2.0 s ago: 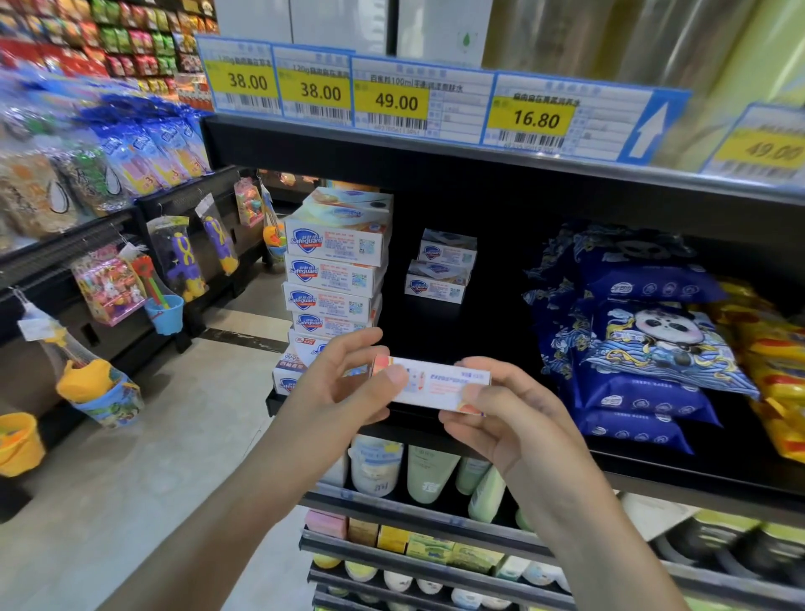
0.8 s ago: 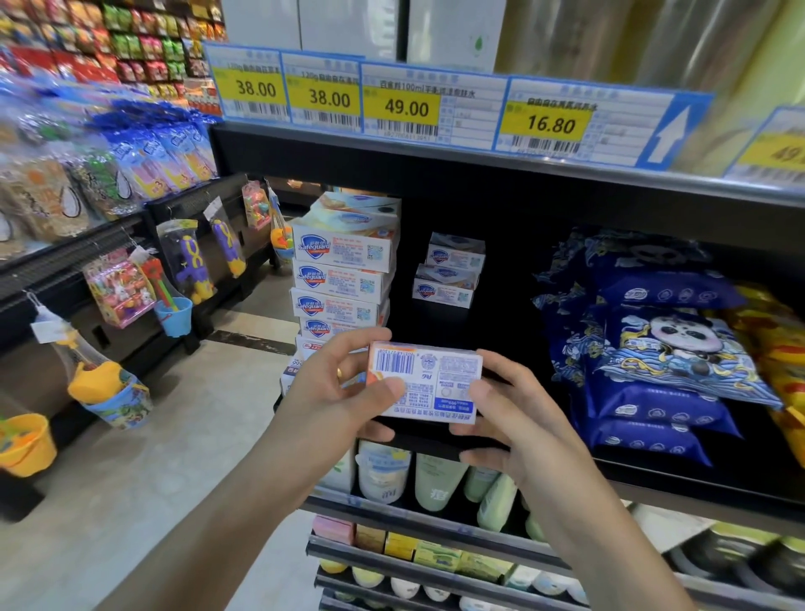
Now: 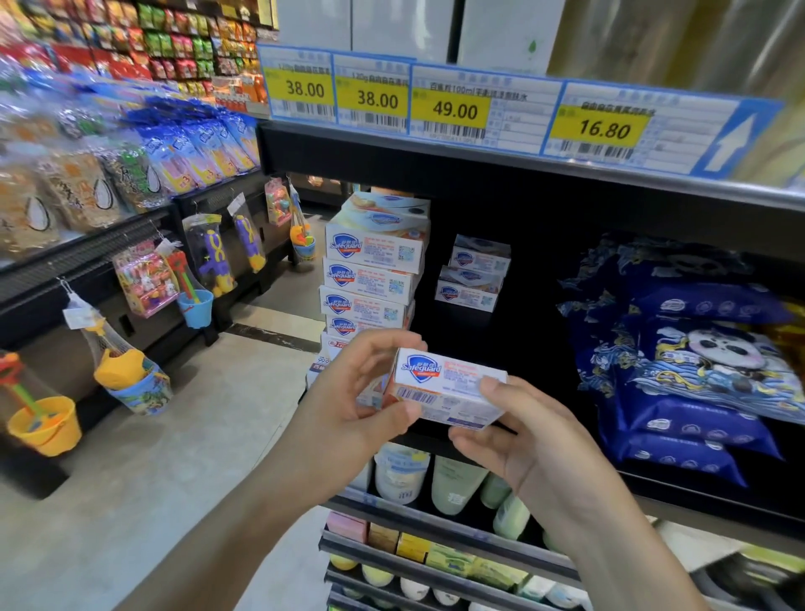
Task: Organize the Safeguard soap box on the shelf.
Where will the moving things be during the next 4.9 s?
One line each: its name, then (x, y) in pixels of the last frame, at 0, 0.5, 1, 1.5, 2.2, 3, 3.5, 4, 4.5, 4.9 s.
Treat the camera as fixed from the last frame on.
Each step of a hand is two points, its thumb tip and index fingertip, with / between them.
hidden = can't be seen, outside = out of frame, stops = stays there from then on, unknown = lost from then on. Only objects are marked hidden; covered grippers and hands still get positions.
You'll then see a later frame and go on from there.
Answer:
white and orange Safeguard soap box: (447, 389) (393, 371) (344, 353) (350, 356) stops
white and orange Safeguard soap box: (468, 291) (468, 291) (468, 291) (468, 291) (453, 297) (479, 343) (468, 401) (490, 415) (497, 416) (490, 415)
left hand: (414, 411)/(419, 350) (338, 397)/(331, 356) (329, 407)/(328, 379) (364, 410)/(370, 382) (363, 400)/(368, 373) (376, 393)/(386, 377) (424, 375)/(422, 362) (447, 409)/(440, 362) (462, 425)/(456, 372) (434, 436)/(450, 370)
right hand: (483, 387)/(460, 383) (425, 399)/(434, 355) (376, 383)/(406, 356) (463, 299)/(472, 281) (461, 311)/(473, 290) (485, 366)/(502, 340) (480, 451)/(489, 393) (542, 432)/(545, 366) (538, 398)/(505, 405) (546, 444)/(524, 392)

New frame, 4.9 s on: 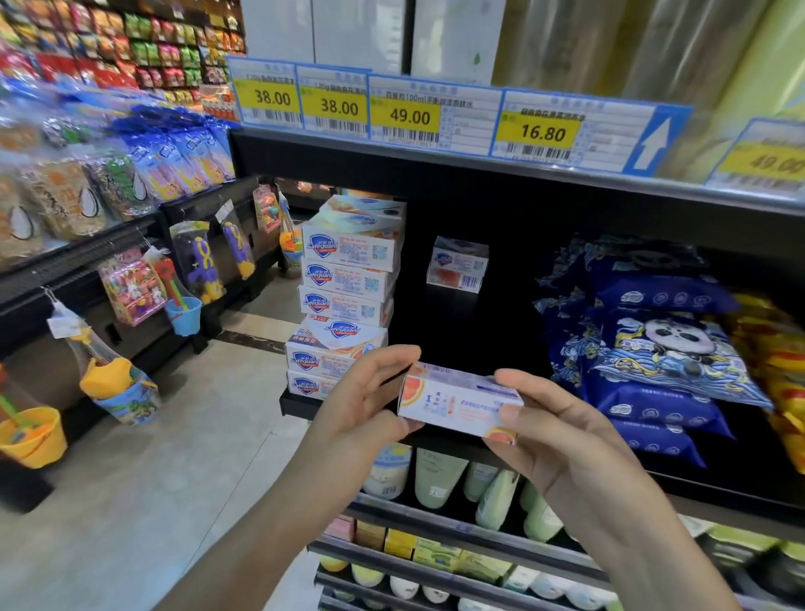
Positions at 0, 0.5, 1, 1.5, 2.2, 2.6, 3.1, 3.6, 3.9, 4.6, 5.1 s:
white and orange Safeguard soap box: (459, 403) (443, 407) (432, 405) (416, 376) (332, 323) stops
white and orange Safeguard soap box: (459, 256) (459, 256) (459, 256) (459, 256) (459, 256) (459, 256) (455, 255) (452, 257) (453, 254) (485, 337) (469, 401)
left hand: (407, 424)/(421, 362) (414, 393)/(418, 372) (404, 405)/(395, 352) (363, 413)/(347, 349) (336, 426)/(342, 396) (378, 428)/(388, 395) (431, 406)/(438, 377) (432, 401)/(438, 374) (431, 402)/(439, 375) (418, 362)/(437, 362) (436, 391)/(433, 371)
right hand: (507, 426)/(490, 380) (482, 461)/(478, 388) (496, 376)/(450, 377) (450, 368)/(438, 368) (355, 359)/(378, 335) (447, 290)/(458, 273) (458, 278)/(471, 244) (465, 280)/(474, 245) (460, 275)/(478, 236) (492, 371)/(503, 305) (484, 446)/(489, 354)

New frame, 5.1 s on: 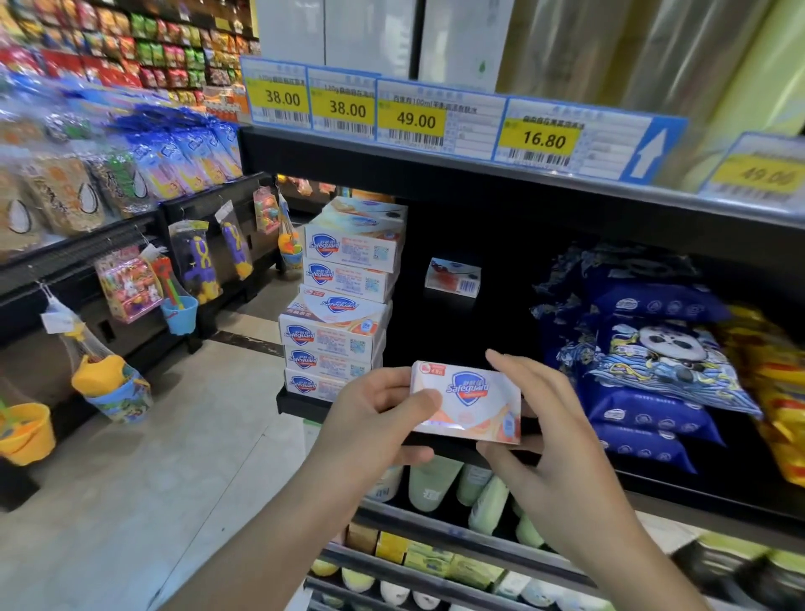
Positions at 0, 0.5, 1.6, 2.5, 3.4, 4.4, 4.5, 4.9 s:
white and orange Safeguard soap box: (465, 402) (465, 408) (448, 410) (458, 396) (475, 391) (336, 297) stops
left hand: (433, 392)/(430, 372) (428, 410)/(423, 367) (427, 387)/(428, 389) (428, 406)/(424, 359) (411, 424)/(408, 366) (368, 425)/(375, 389) (371, 424)/(380, 388) (424, 420)/(438, 391)
right hand: (479, 447)/(486, 356) (522, 362)/(481, 382) (482, 451)/(478, 404) (527, 362)/(483, 370) (517, 417)/(507, 374) (355, 328)/(388, 293) (351, 327)/(383, 296) (440, 292)/(445, 282)

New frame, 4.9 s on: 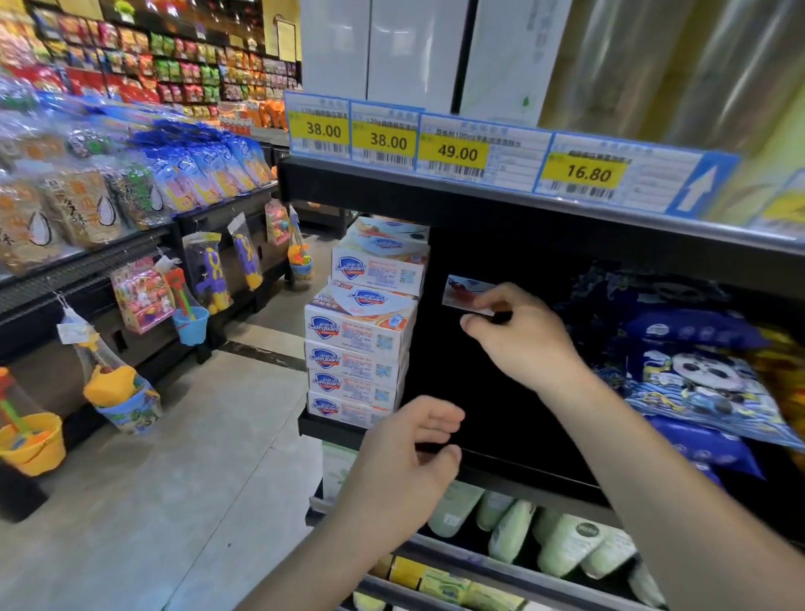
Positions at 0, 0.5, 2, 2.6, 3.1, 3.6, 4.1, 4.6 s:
white and red pomegranate Safeguard soap box: (467, 295) (469, 293) (507, 368) (487, 432) (479, 431) (491, 414) (480, 422) (484, 420)
left hand: (450, 447)/(465, 417) (488, 429)/(481, 404) (454, 417)/(460, 378) (451, 426)/(451, 396) (445, 436)/(443, 389) (460, 424)/(451, 383) (454, 384)/(440, 395) (459, 424)/(463, 401)
right hand: (464, 315)/(469, 304) (478, 314)/(487, 279) (515, 413)/(527, 342) (507, 488)/(552, 375) (551, 403)/(498, 412) (530, 411)/(514, 403) (523, 443)/(513, 402) (524, 457)/(527, 385)

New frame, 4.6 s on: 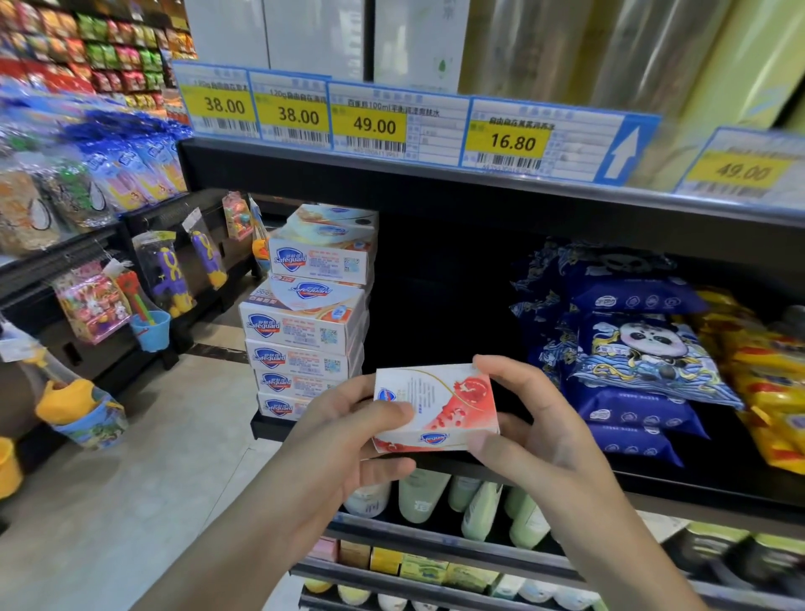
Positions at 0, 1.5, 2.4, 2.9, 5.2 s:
white and orange Safeguard soap box: (303, 312) (303, 312) (303, 312) (303, 312) (458, 410)
white and red pomegranate Safeguard soap box: (435, 407) (437, 423) (418, 353) (281, 278) (419, 276)
left hand: (411, 413)/(416, 390) (404, 399)/(417, 434) (342, 405)/(366, 402) (320, 436)/(332, 415) (394, 390)/(384, 361)
right hand: (473, 442)/(474, 368) (470, 445)/(465, 410) (462, 400)/(460, 341) (323, 308)/(329, 261) (438, 267)/(438, 255)

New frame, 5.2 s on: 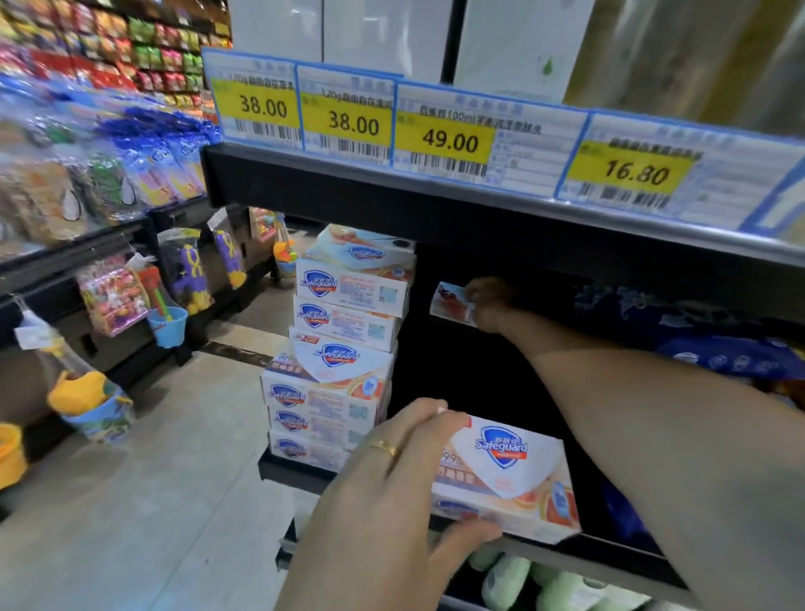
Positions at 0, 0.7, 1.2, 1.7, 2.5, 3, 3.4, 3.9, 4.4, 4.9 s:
white and orange Safeguard soap box: (501, 476) (492, 387) (454, 323) (460, 333) stops
white and orange Safeguard soap box: (355, 280) (355, 280) (355, 280) (355, 280) (365, 301) (532, 401) (476, 368) (474, 358) (465, 361) (451, 365)
white and red pomegranate Safeguard soap box: (369, 239) (369, 239) (369, 239) (369, 239) (371, 245) (492, 292) (477, 287) (463, 289) (467, 291) hidden
white and orange Safeguard soap box: (346, 325) (346, 325) (346, 325) (346, 325) (346, 325) (346, 325) (346, 325) (346, 325) (346, 325) (364, 313)
left hand: (423, 438)/(412, 400) (478, 401)/(458, 345) (501, 434)/(516, 384) (397, 343)/(360, 284) (411, 318)/(341, 267) (599, 462)/(526, 374) (501, 388)/(444, 333) (486, 372)/(443, 324) (515, 386)/(491, 326) (410, 318)/(336, 265)
right hand: (474, 295)/(474, 280) (504, 413)/(461, 362) (462, 339)/(467, 296) (459, 297)/(459, 291) (398, 270)/(389, 285) (517, 298)/(506, 302) (506, 296)/(507, 287) (486, 282)/(477, 268) (445, 251)/(443, 257) (380, 276)/(379, 270)

